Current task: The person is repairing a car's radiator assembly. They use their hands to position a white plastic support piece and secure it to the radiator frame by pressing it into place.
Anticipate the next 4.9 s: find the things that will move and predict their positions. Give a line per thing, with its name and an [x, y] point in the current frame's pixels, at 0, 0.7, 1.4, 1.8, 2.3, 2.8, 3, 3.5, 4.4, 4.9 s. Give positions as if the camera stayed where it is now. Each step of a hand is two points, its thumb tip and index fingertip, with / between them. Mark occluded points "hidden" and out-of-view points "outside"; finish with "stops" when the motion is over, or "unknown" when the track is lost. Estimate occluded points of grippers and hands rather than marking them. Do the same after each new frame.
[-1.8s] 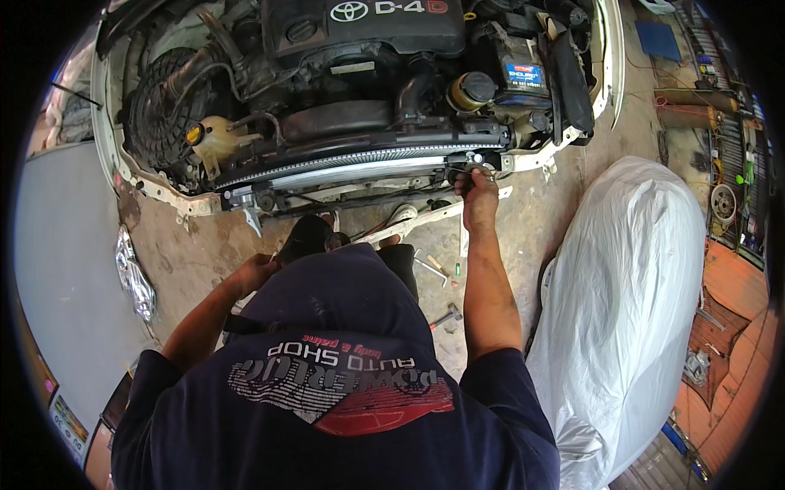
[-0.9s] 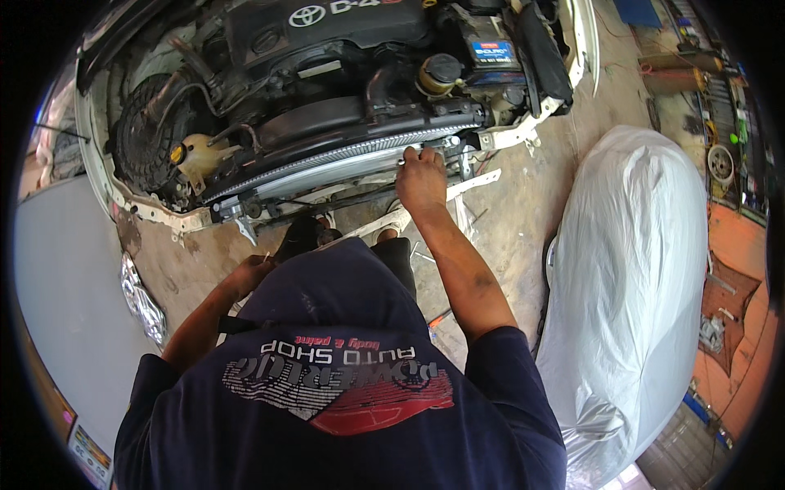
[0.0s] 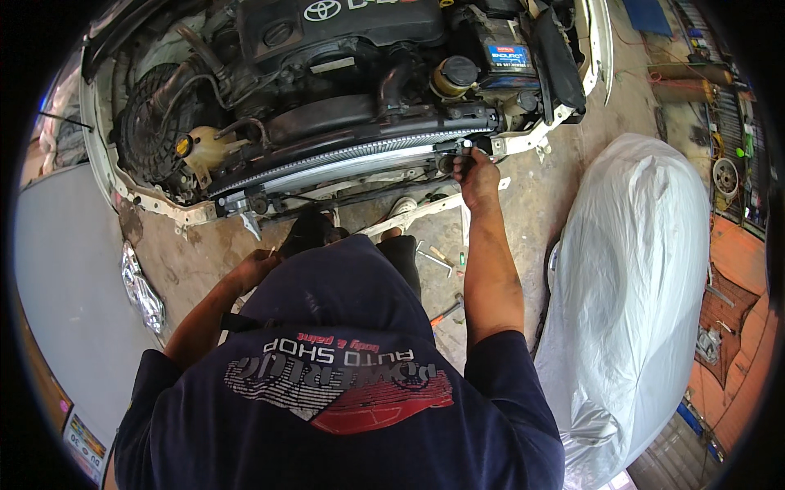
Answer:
small metal wrench: [466, 153] [464, 155] [479, 173] [474, 164] [440, 157] [476, 166] [476, 166] [473, 159] [464, 151] [443, 160]
right hand: [475, 149]/[465, 151] [470, 148]/[461, 150] [490, 168]/[482, 169] [483, 156]/[476, 157] [426, 175]/[427, 170] [474, 169]/[466, 170] [483, 159]/[475, 161] [481, 148]/[471, 151] [431, 161]/[454, 157] [428, 162]/[450, 156]

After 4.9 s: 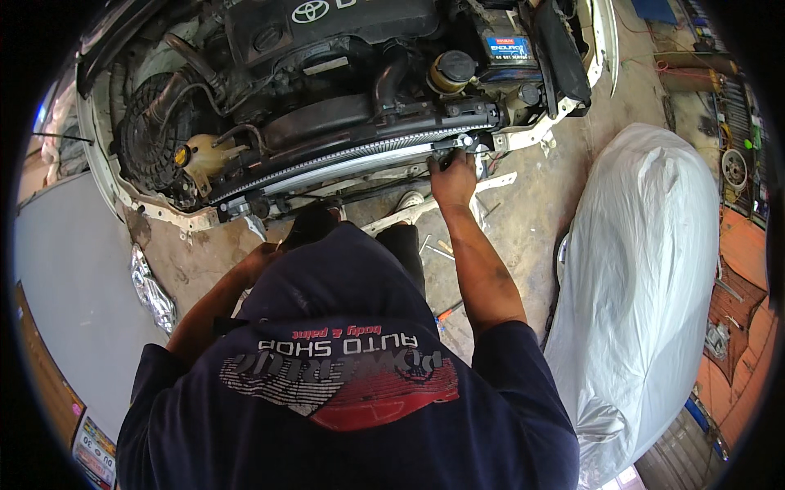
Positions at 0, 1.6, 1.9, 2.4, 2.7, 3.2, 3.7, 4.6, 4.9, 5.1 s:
small metal wrench: [446, 157] [435, 169] [422, 171] [480, 157] [477, 155] [449, 163] [471, 165] [465, 155] [468, 160] [439, 172]
right hand: [432, 159]/[454, 152] [421, 173]/[431, 164] [411, 172]/[427, 161] [506, 155]/[483, 151] [494, 151]/[476, 155] [442, 162]/[447, 158] [475, 163]/[466, 163] [474, 153]/[459, 151] [471, 159]/[459, 159] [427, 170]/[431, 164]

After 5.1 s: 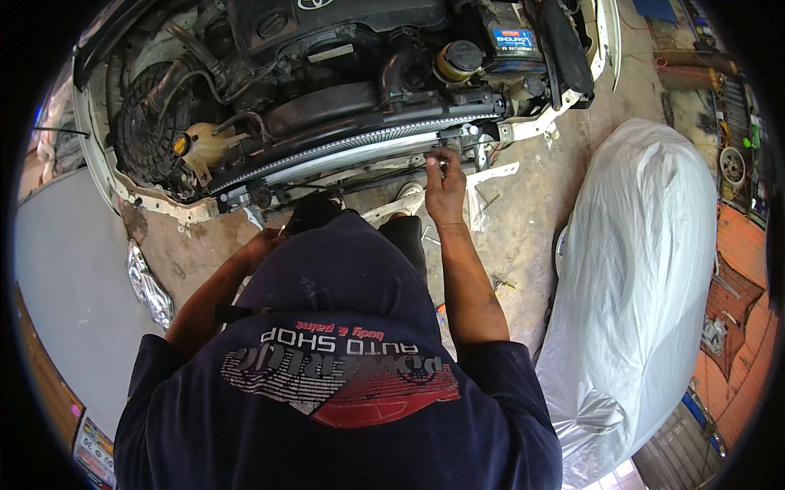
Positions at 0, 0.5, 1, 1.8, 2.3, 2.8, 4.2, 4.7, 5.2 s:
small metal wrench: [442, 160] [418, 156] [427, 145] [467, 147] [441, 159] [461, 141] [465, 140] [475, 147] [450, 145]
right hand: [430, 158]/[433, 152] [399, 167]/[413, 158] [415, 139]/[427, 140] [463, 149]/[454, 149] [428, 154]/[434, 155] [466, 128]/[463, 140] [475, 129]/[475, 139] [473, 143]/[466, 151] [441, 144]/[438, 157]

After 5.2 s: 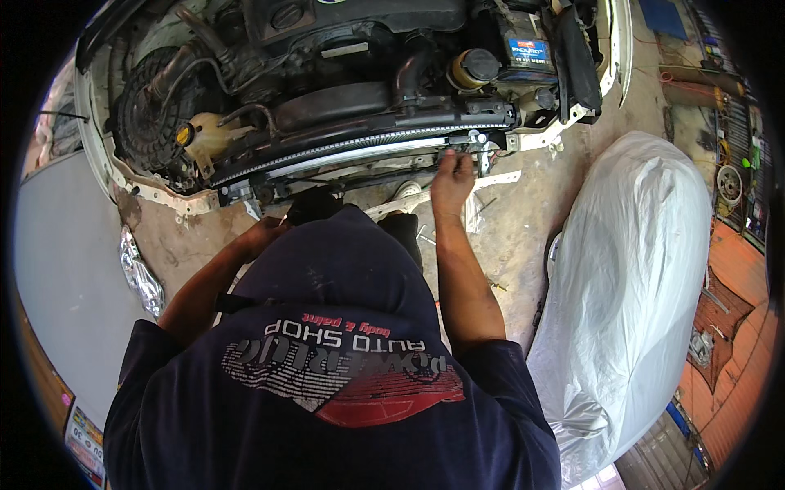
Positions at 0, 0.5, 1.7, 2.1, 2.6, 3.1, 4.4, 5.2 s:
long white radiator support bar: [401, 203] [401, 202] [402, 202] [403, 202] [403, 202] [400, 204] [393, 227] [365, 206]
small metal wrench: [459, 152] [486, 152] [450, 161] [471, 157] [471, 154] [484, 153] [433, 228] [407, 209]
left hand: [287, 229]/[291, 237] [286, 227]/[290, 234] [286, 228]/[289, 234] [286, 228]/[287, 235] [287, 227]/[292, 233] [287, 230]/[290, 238] [271, 246]/[269, 257] [225, 221]/[227, 231]
right hand: [450, 150]/[445, 162] [500, 146]/[496, 154] [442, 153]/[444, 164] [457, 147]/[458, 156] [461, 146]/[465, 146] [496, 143]/[483, 145] [447, 206]/[432, 207] [416, 177]/[407, 180]

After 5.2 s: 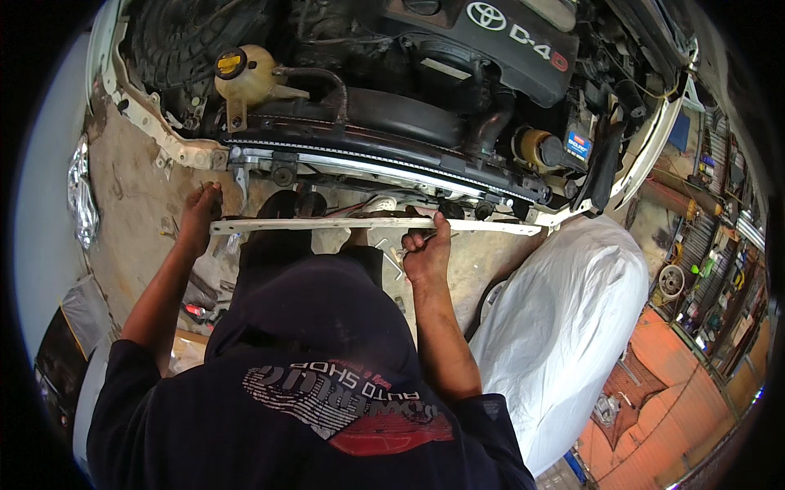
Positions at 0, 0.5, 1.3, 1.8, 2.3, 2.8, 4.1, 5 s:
long white radiator support bar: [378, 223] [359, 200] [336, 188] [333, 184] [338, 187] [363, 165] [436, 477] [436, 477]
small metal wrench: [420, 241] [424, 237] [430, 242] [430, 240] [434, 242] [427, 227] [499, 295] [581, 331]
left hand: [216, 185]/[214, 198] [218, 173]/[218, 188] [207, 160]/[209, 170] [205, 165]/[207, 171] [207, 160]/[207, 167] [234, 176]/[230, 175] [490, 269]/[483, 273] [590, 327]/[589, 326]
right hand: [440, 214]/[428, 214] [448, 210]/[436, 209] [461, 209]/[440, 211] [462, 205]/[441, 210] [463, 208]/[442, 213] [454, 196]/[437, 205] [492, 291]/[502, 282] [601, 356]/[605, 344]

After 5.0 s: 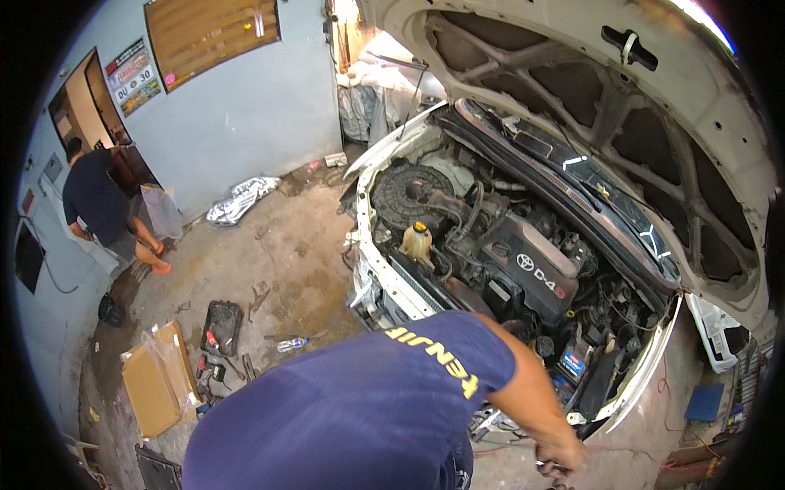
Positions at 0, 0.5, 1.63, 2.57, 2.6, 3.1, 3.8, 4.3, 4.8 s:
long white radiator support bar: [411, 301] [411, 301] [499, 362] [489, 359] [489, 359] [489, 334] [444, 313] stops
small metal wrench: [552, 467] hidden [501, 457] [482, 444] [484, 443] [524, 403] [531, 409] stops
left hand: [564, 480]/[563, 477] [560, 443]/[557, 442] [485, 397]/[493, 392] [500, 391]/[517, 386] [500, 391]/[517, 386] [501, 398]/[518, 391] [507, 408]/[504, 407] [510, 406]/[507, 405] [511, 402]/[507, 401]
right hand: outside/[579, 487] [535, 478]/[534, 475] [496, 452]/[498, 447] [477, 436]/[480, 439] [478, 435]/[480, 438] [523, 401]/[528, 400] [529, 404]/[531, 409] stops

